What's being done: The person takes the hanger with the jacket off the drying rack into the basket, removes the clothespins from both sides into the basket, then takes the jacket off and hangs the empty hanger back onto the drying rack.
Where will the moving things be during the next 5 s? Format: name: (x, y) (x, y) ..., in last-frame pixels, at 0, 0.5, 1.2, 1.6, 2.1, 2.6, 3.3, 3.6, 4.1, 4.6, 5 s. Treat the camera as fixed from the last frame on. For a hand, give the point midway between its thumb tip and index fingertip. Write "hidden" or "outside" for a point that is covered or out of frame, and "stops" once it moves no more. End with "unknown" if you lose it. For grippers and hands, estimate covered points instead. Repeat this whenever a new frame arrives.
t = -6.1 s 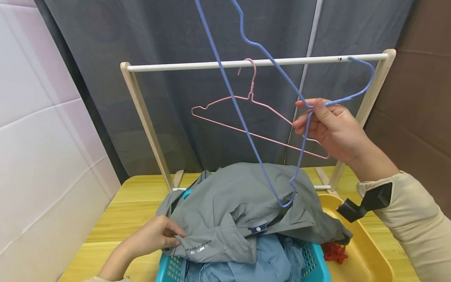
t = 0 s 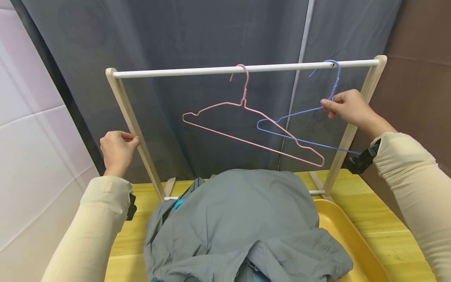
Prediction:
blue wire hanger: (337, 127) (333, 126) (330, 127) (331, 127) (325, 125) stops
left hand: (128, 137) (128, 137) (128, 138) (129, 139) (134, 145) (152, 159) (163, 195) (162, 207) (164, 212) (173, 214) (169, 215)
right hand: (315, 109) (312, 111) (323, 115) (328, 112) (328, 122) (325, 150) (303, 190) (294, 199) (285, 201) (282, 195) (279, 198)

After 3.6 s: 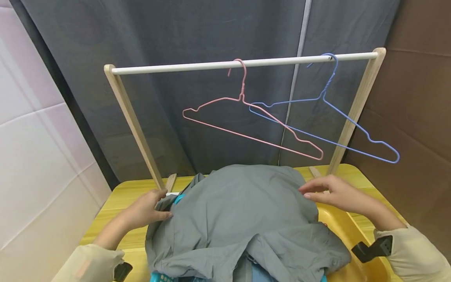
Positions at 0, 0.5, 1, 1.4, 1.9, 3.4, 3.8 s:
left hand: (162, 201) (165, 207) (174, 208) (169, 209) (166, 206) (193, 178) (190, 162)
right hand: (292, 193) (284, 195) (281, 190) (278, 192) (282, 195) (242, 174) (223, 162)

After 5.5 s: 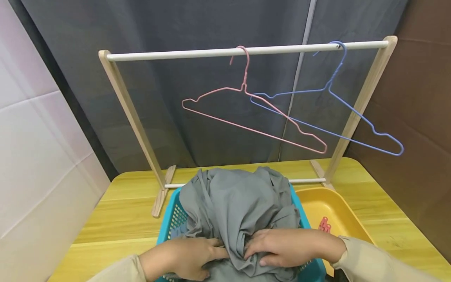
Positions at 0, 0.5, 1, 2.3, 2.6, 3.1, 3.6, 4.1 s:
right hand: (243, 260) (245, 263) (246, 258) (257, 183) (253, 181) (254, 183) (253, 189) (256, 189)

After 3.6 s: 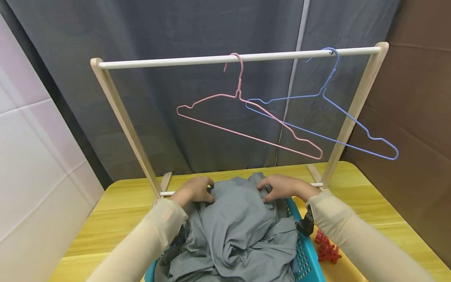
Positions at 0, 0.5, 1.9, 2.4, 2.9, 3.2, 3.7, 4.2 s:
gray jacket: (233, 232) (233, 232) (232, 236) (235, 245) (236, 248) (234, 249) (234, 250) (231, 248)
left hand: (205, 194) (202, 192) (204, 195) (211, 256) (207, 270) (205, 270) (205, 271) (203, 258)
right hand: (250, 195) (252, 195) (243, 192) (248, 249) (246, 270) (241, 267) (240, 266) (240, 260)

